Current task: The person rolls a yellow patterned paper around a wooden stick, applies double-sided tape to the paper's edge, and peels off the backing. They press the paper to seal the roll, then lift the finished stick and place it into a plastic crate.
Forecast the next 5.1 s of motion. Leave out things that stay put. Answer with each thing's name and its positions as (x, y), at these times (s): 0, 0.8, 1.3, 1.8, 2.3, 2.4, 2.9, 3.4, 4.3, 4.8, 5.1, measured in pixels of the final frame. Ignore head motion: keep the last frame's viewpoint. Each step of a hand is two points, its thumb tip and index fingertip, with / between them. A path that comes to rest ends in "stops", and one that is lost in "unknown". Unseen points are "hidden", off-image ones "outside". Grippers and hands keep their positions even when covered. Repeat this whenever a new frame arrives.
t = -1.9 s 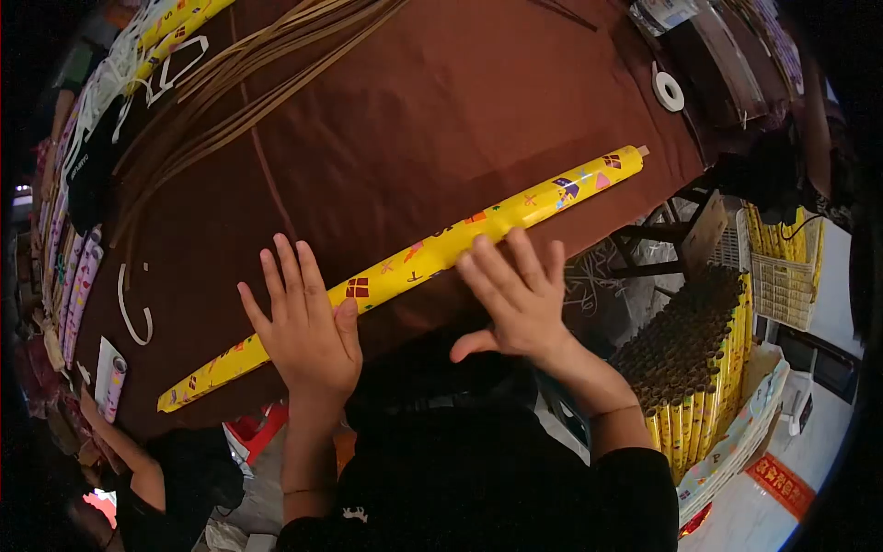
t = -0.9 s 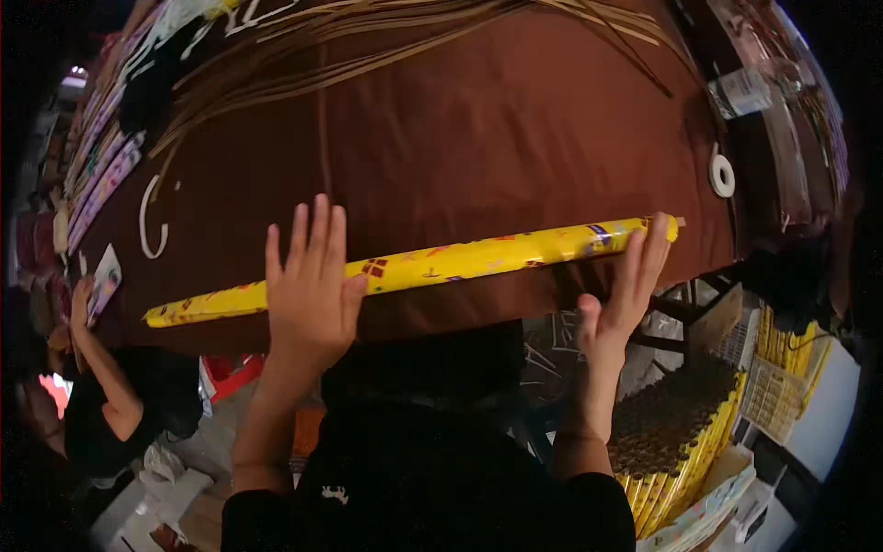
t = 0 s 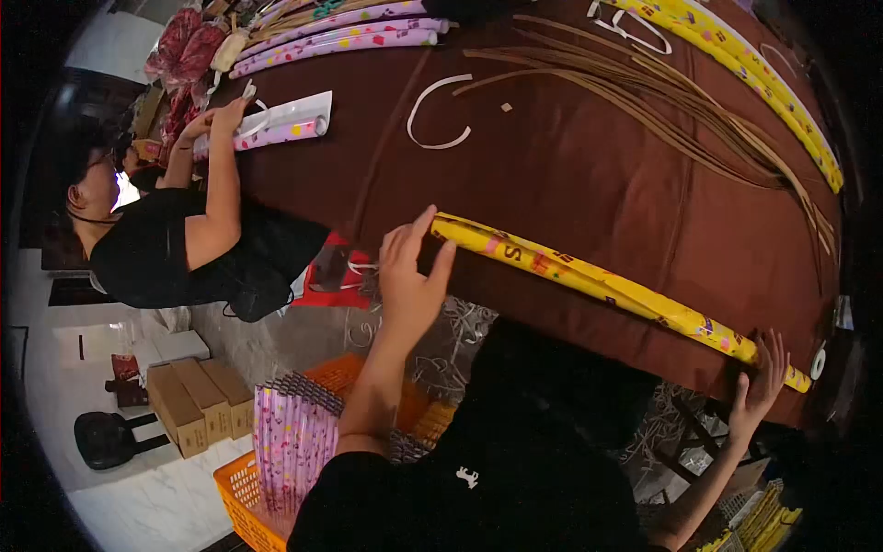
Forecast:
yellow paper-wrapped stick: (628, 294) (573, 294) (613, 306) (645, 327) (633, 323) (631, 320) (609, 312) (619, 322) (620, 329) (626, 330) (645, 332)
left hand: (444, 242)/(431, 210) (443, 281)/(407, 227) (419, 258)/(410, 217) (431, 258)/(415, 215) (429, 261)/(416, 216) (433, 257)/(416, 214) (432, 264)/(421, 221) (434, 257)/(420, 216) (427, 258)/(419, 218) (427, 251)/(416, 212) (428, 252)/(416, 211)
right hand: (740, 366)/(759, 337) (457, 295)/(455, 266) (453, 294)/(457, 270) (471, 323)/(479, 283) (626, 328)/(656, 297) (623, 329)/(653, 298) (552, 351)/(588, 288) (421, 338)/(458, 262) (674, 390)/(712, 371) (628, 349)/(621, 366) (675, 347)/(666, 361)

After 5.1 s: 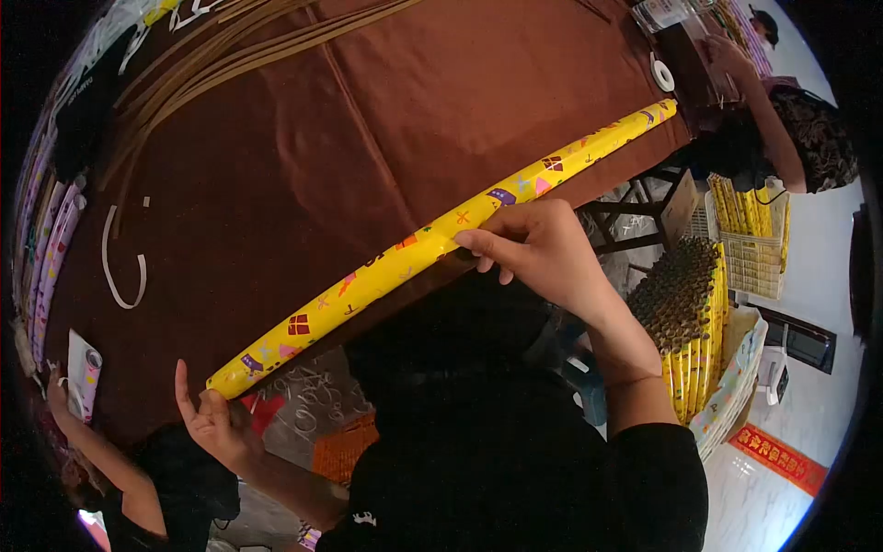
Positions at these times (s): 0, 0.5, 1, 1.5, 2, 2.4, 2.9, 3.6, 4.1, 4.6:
yellow paper-wrapped stick: (425, 246) (420, 250) (421, 251) (432, 246) (432, 251) (445, 233) (399, 266) (477, 212) (594, 184) (609, 200)
left hand: (210, 386)/(177, 362) (207, 386)/(178, 362) (206, 386)/(178, 364) (207, 389)/(184, 373) (211, 384)/(182, 365) (205, 385)/(173, 366) (210, 386)/(177, 362) (108, 201)/(116, 102) (514, 15)/outside outside
right hand: (467, 232)/(477, 248) (461, 234)/(482, 243) (470, 242)/(490, 250) (476, 237)/(472, 263) (478, 294)/(486, 276) (529, 249)/(554, 143) (645, 147)/(651, 89) (660, 281)/(658, 258) (660, 313)/(681, 303) (670, 311)/(689, 302)

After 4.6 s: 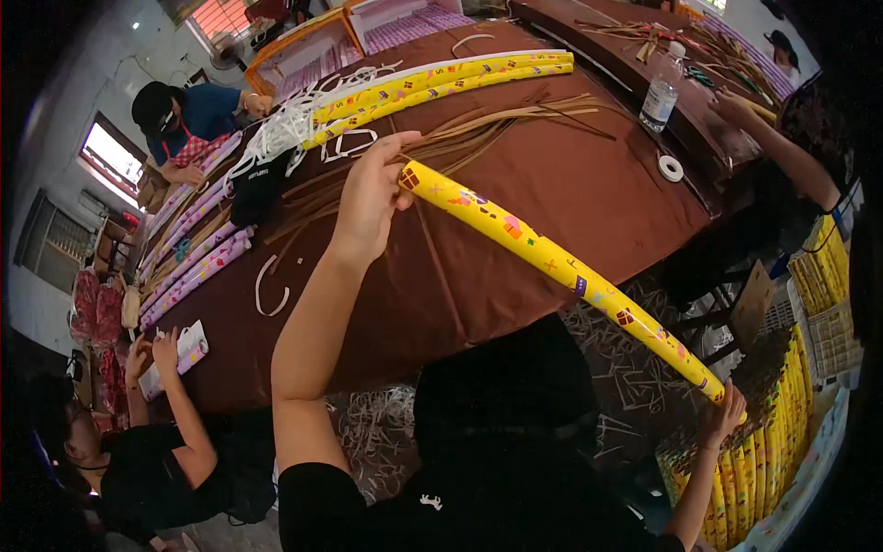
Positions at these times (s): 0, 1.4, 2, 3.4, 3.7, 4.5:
yellow paper-wrapped stick: (568, 270) (566, 270) (587, 267) (635, 284) (634, 287) (613, 280)
left hand: (410, 156)/(417, 136) (429, 229)/(379, 171) (374, 215)/(354, 179) (333, 210)/(326, 189) (325, 207)/(319, 189) (251, 237)/(249, 219)
right hand: (712, 395)/(729, 379) (718, 320)/(726, 306) (725, 309)/(759, 297) (699, 307)/(747, 337) (701, 310)/(750, 340) (723, 305)/(753, 305)

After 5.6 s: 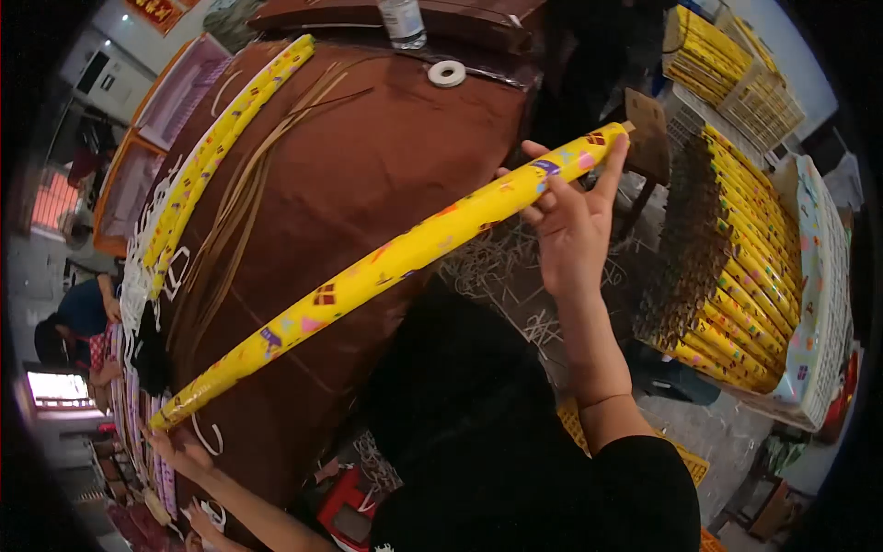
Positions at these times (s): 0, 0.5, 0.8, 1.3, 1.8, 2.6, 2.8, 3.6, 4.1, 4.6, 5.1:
yellow paper-wrapped stick: (386, 265) (347, 301) (299, 315) (281, 324) (250, 317) (722, 208) (720, 285) (742, 234) hidden hidden hidden
yellow patterned paper roll: (214, 155) (214, 155) (214, 155) (214, 155) (214, 155) (214, 155) (214, 155) (214, 155) (214, 155) (213, 172) (178, 219)
left hand: (155, 429)/(141, 413) (147, 424)/(127, 407) (152, 442)/(123, 426) (146, 428)/(116, 418) (94, 333)/(84, 323) (237, 266)/(231, 242) (247, 271)/(243, 250) (265, 270)/(268, 259) (278, 266)/(281, 254) (278, 275)/(287, 264) (184, 314)/(157, 286)
right hand: (557, 183)/(615, 138) (566, 171)/(623, 147) (482, 194)/(529, 138) (513, 197)/(512, 159) (516, 282)/(502, 255) (684, 308)/(658, 299) (705, 273)/(696, 274) (741, 192)/(749, 195) (377, 60)/(365, 58) (225, 163)/(216, 159) (202, 224)/(178, 226)

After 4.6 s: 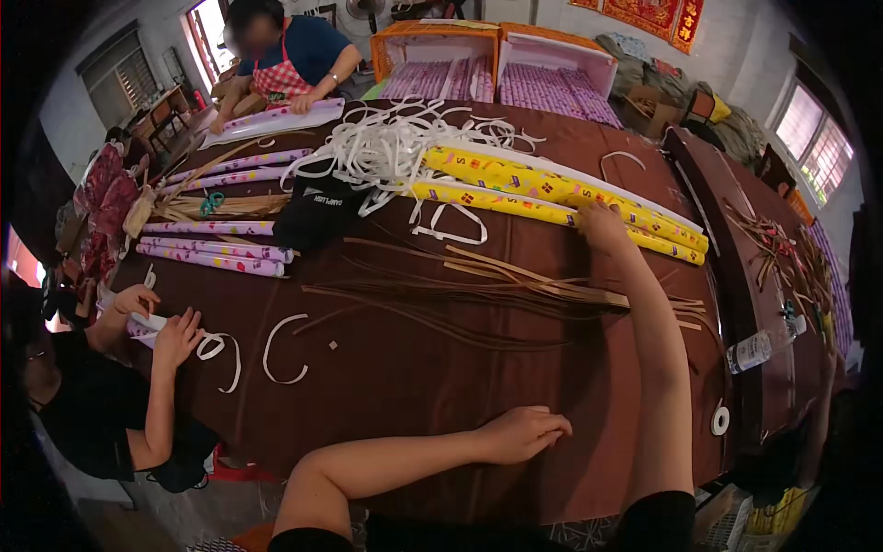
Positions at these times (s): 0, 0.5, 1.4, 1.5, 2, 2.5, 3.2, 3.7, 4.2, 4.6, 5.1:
yellow patterned paper roll: (568, 218) (640, 384) (545, 502) (546, 497) (565, 489) (578, 494) (462, 478) (454, 476) (404, 466) (397, 463) (397, 463)
white double-sided tape roll: (720, 420) (720, 420) (720, 420) (720, 420) (720, 420) (720, 420) (548, 480) (353, 443) (351, 458) (361, 449) (371, 436)
left hand: (558, 436)/(568, 433) (510, 403)/(552, 380) (414, 497)/(430, 482) (420, 495)/(433, 481) (443, 494)/(458, 474) (453, 495)/(467, 476) (454, 496)/(455, 478) (445, 498)/(447, 480) (329, 458)/(318, 442) (314, 438)/(312, 429) (315, 427)/(299, 403)
right hand: (584, 232)/(582, 215) (623, 391)/(624, 372) (615, 503)/(633, 485) (621, 494)/(637, 478) (629, 490)/(637, 471) (594, 514)/(610, 485) (564, 495)/(552, 479) (354, 431)/(355, 442) (346, 467)/(349, 457) (342, 467)/(349, 446) (359, 460)/(347, 445)

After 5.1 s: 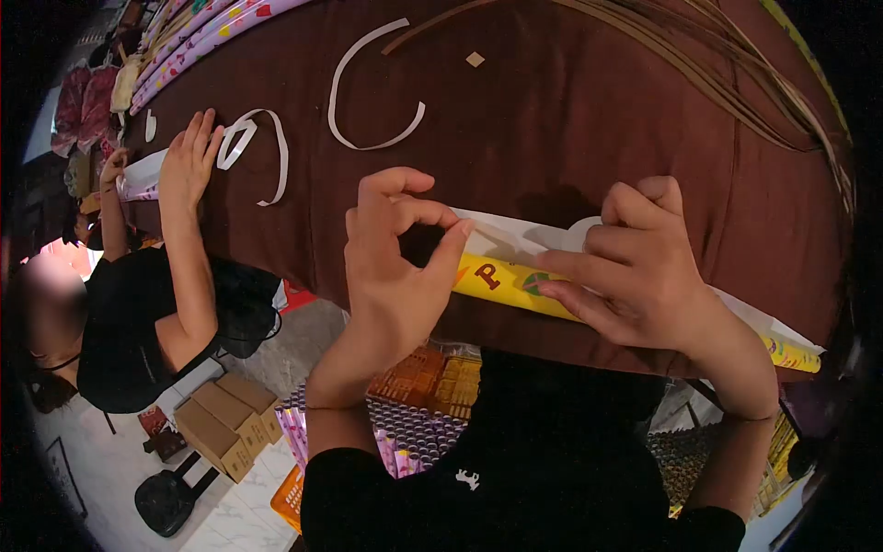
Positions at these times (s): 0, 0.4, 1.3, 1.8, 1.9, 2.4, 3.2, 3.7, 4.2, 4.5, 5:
yellow patterned paper roll: (662, 310) (662, 310) (662, 310) (662, 310) (662, 310) (650, 293) (697, 308) (699, 306) (689, 309) (680, 315) (718, 320)
white double-sided tape roll: (586, 237) (587, 232) (586, 224) (586, 222) (590, 221) (607, 218) (731, 292) (725, 288) stops
left hand: (457, 226)/(423, 181) (448, 217)/(417, 175) (449, 216)/(429, 177) (401, 190)/(398, 149) (392, 193)/(393, 161) (532, 285)/(520, 234) (526, 289)/(524, 229) (522, 286)/(520, 225) (555, 303)/(551, 239) (653, 330)/(632, 269) (555, 276)/(532, 224)
right hand: (562, 289)/(547, 264) (568, 275)/(543, 244) (567, 261)/(546, 237) (561, 259)/(542, 234) (561, 258)/(545, 235) (571, 268)/(560, 224) (706, 284)/(733, 274) (698, 276)/(722, 260) (698, 274)/(717, 258) (700, 271)/(719, 259) (700, 275)/(722, 262)

